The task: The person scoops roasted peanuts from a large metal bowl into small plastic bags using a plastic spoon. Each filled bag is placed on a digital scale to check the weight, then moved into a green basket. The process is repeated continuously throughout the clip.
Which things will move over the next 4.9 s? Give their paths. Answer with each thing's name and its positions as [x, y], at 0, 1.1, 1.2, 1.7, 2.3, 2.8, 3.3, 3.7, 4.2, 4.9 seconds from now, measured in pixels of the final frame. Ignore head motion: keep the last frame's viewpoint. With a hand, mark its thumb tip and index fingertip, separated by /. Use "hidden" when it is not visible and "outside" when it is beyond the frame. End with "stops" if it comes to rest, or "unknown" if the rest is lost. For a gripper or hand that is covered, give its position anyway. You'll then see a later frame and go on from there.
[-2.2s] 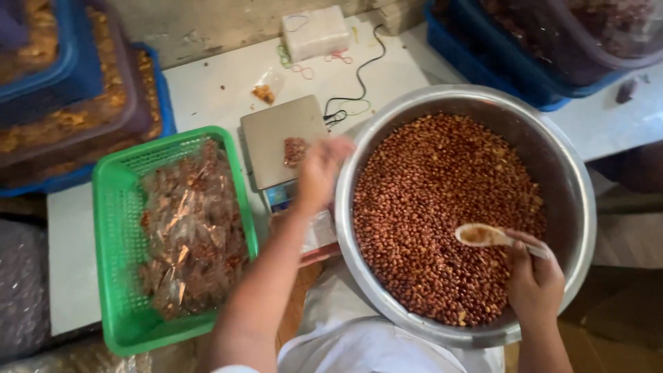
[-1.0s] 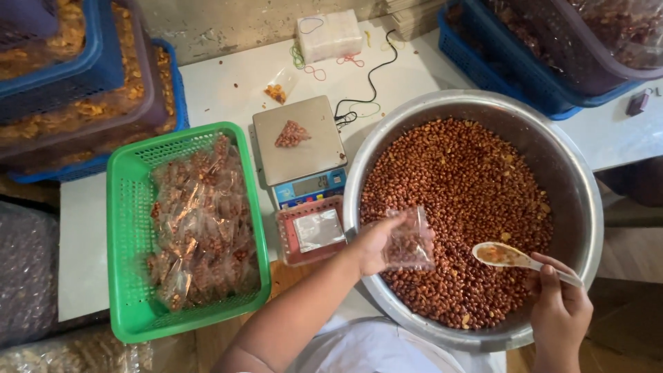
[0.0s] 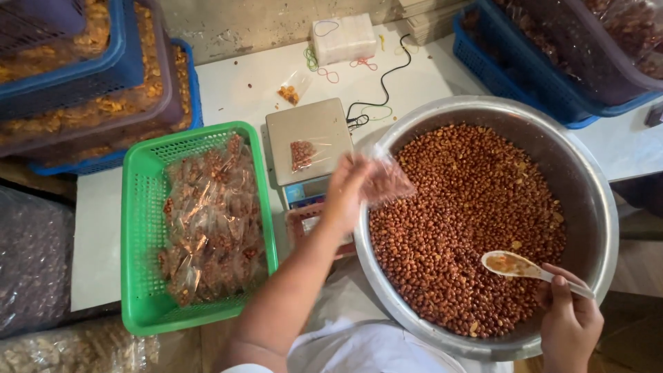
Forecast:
white plastic spoon: [525, 268] [530, 274] [528, 274] [525, 269] [523, 253] [489, 235] [505, 241] [510, 225] [500, 269] [489, 252]
small clear bag of peanuts: [385, 178] [406, 220] [342, 162] [297, 149] hidden hidden hidden hidden hidden hidden
small clear bag of peanuts: hidden hidden hidden hidden hidden hidden [389, 220] [449, 246] [325, 150] [310, 155]
left hand: [372, 168]/[371, 166] [404, 205]/[416, 216] [350, 159]/[359, 162] [288, 146]/[290, 143] [235, 158]/[217, 142] [325, 249]/[332, 234] [387, 224]/[388, 224] [448, 268]/[452, 244] [329, 150]/[330, 146] [318, 229]/[322, 222]
right hand: [559, 275]/[547, 269] [564, 280]/[552, 271] [561, 279]/[550, 271] [556, 270]/[544, 265] [556, 250]/[549, 249] [498, 233]/[488, 233] [534, 238]/[521, 237] [533, 255]/[517, 241] [518, 268]/[506, 269] [520, 251]/[508, 246]

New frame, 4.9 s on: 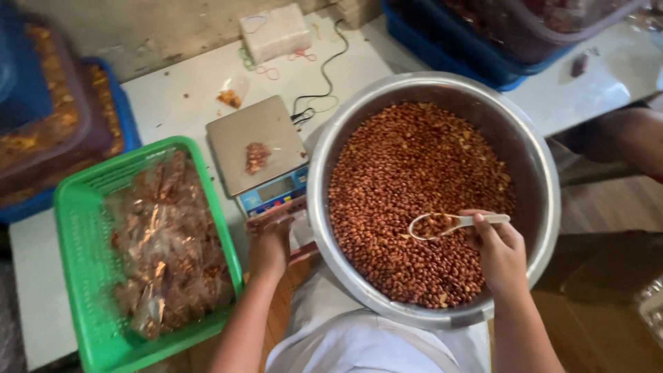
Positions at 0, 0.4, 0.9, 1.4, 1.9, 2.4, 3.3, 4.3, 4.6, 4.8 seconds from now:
white plastic spoon: [451, 223] [446, 204] [459, 199] [459, 224] [466, 214] [451, 233] [465, 222] [500, 215] [495, 219] [494, 221]
small clear bag of peanuts: [258, 156] [258, 156] [258, 156] [258, 156] [380, 220] [360, 219] [239, 156] [239, 156] [239, 156] [249, 142]
small clear bag of peanuts: hidden [367, 219] [385, 214] [246, 141] [239, 140] [239, 140] [360, 195] [324, 187] [265, 157] [263, 158]
left hand: [288, 230]/[290, 221] [374, 223]/[374, 219] [388, 214]/[394, 203] [277, 159]/[269, 147] [384, 236]/[389, 214] [358, 216]/[368, 218] [372, 210]/[374, 206] [328, 185]/[339, 188] [276, 163]/[263, 146] [268, 147]/[246, 132]
right hand: [478, 217]/[467, 214] [475, 200]/[457, 199] [479, 212]/[469, 203] [486, 222]/[474, 217] [494, 216]/[480, 210] [473, 229]/[463, 227] [494, 219]/[480, 216] [533, 214]/[524, 207] [528, 217]/[518, 212] [527, 221]/[518, 214]

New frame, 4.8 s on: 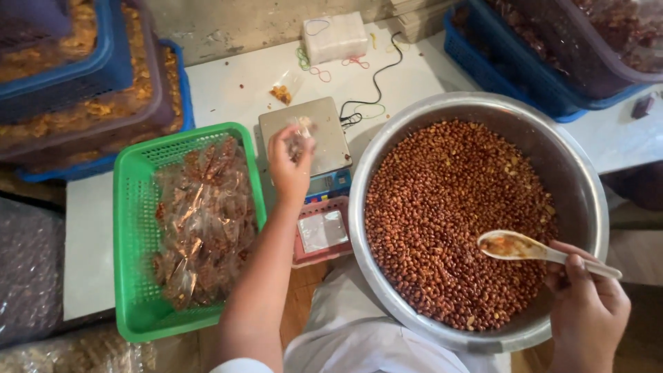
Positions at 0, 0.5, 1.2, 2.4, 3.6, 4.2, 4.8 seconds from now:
white plastic spoon: [534, 250] [512, 243] [538, 257] [538, 266] [518, 250] [460, 229] [502, 225]
small clear bag of peanuts: [300, 137] [432, 262] [303, 143] [285, 141] [229, 165] hidden hidden
small clear bag of peanuts: [306, 154] [306, 156] hidden [412, 252] [229, 171] hidden hidden
left hand: [315, 145]/[297, 127] [429, 282]/[440, 249] [311, 137]/[314, 134] [417, 225]/[424, 234] [239, 169]/[231, 156] [321, 228]/[325, 220] [440, 267]/[439, 250]
right hand: [570, 254]/[561, 246] [548, 254]/[534, 243] [574, 265]/[565, 253] [577, 272]/[568, 264] [552, 239]/[551, 234] [479, 223]/[471, 225] [526, 230]/[509, 228]

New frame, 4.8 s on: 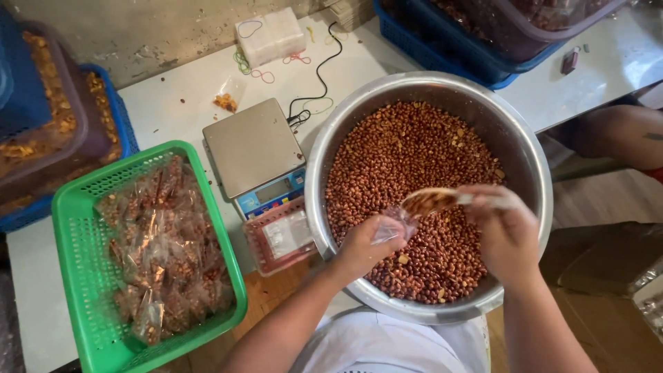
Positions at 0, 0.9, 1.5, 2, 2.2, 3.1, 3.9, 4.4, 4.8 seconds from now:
white plastic spoon: [451, 199] [434, 220] [432, 213] [437, 187] [438, 187] [452, 228] [459, 186] [444, 228] [460, 214]
small clear bag of peanuts: [394, 226] [262, 166] stops
small clear bag of peanuts: hidden hidden hidden [370, 215] [387, 218] [399, 214] [403, 214] [386, 203] [395, 219]
left hand: [403, 249]/[400, 234] [280, 179]/[274, 161] [281, 225]/[286, 221] [364, 224]/[363, 221] [386, 226]/[384, 221] [402, 224]/[400, 210] [400, 231]/[409, 208] [381, 193]/[385, 194] [406, 231]/[403, 224]
right hand: [472, 200]/[457, 201] [456, 212]/[443, 213] [454, 203]/[442, 202] [465, 180]/[449, 183] [467, 190]/[455, 190] [460, 224]/[457, 232] [485, 198]/[470, 185] [465, 222]/[455, 224] [485, 208]/[471, 208]

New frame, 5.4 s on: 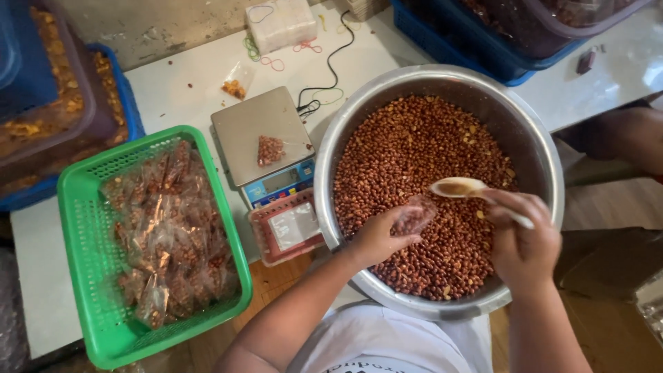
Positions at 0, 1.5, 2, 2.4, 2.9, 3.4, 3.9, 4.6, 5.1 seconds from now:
white plastic spoon: [474, 191] [489, 166] [442, 226] [456, 206] [453, 194] [487, 196] [490, 198] [442, 163] [432, 202]
small clear bag of peanuts: [413, 217] [249, 140] [249, 140] [249, 140] [249, 140] [249, 140] [200, 165] hidden hidden
small clear bag of peanuts: hidden hidden hidden [367, 222] [403, 224] [265, 164] [249, 158] stops
left hand: [418, 236]/[419, 216] [278, 208]/[275, 207] [292, 225]/[296, 207] [371, 223]/[375, 225] [405, 242]/[408, 221] [282, 167]/[286, 160] [211, 159]/[201, 149] [298, 214]/[289, 212] [296, 232]/[295, 215]
right hand: [503, 211]/[489, 198] [509, 176]/[505, 163] [465, 218]/[455, 220] [480, 197]/[468, 199] [478, 190]/[462, 187] [514, 188]/[504, 186] [515, 193]/[506, 186] [451, 169]/[435, 161] [454, 193]/[442, 193]

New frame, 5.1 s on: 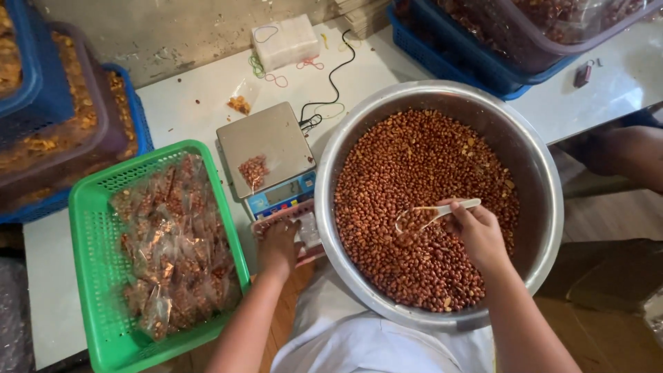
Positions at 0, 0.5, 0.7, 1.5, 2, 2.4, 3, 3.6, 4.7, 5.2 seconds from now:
white plastic spoon: [433, 213] [438, 211] [440, 212] [445, 220] [449, 221] [468, 199] [472, 194] [468, 230] [457, 238] [462, 235]
small clear bag of peanuts: [254, 171] [254, 171] [254, 171] [254, 171] [254, 171] [254, 171] [254, 171] [260, 172] [375, 227] hidden
small clear bag of peanuts: hidden [294, 211] [326, 220] [356, 208] [361, 217] [395, 226] [398, 219] [249, 142] stops
left hand: [299, 243]/[299, 226] [298, 200]/[308, 180] [319, 199]/[342, 190] [356, 208]/[372, 207] [368, 211]/[382, 205] [407, 247]/[400, 226] [401, 224]/[407, 219] [279, 167]/[264, 158] [377, 217]/[383, 209] [280, 155]/[258, 130]
right hand: [455, 204]/[443, 205] [460, 202]/[447, 202] [462, 204]/[452, 204] [467, 213]/[456, 211] [469, 215]/[459, 213] [496, 197]/[483, 190] [501, 202]/[489, 192] [490, 233]/[480, 227] [478, 237]/[467, 234] [486, 231]/[475, 227]

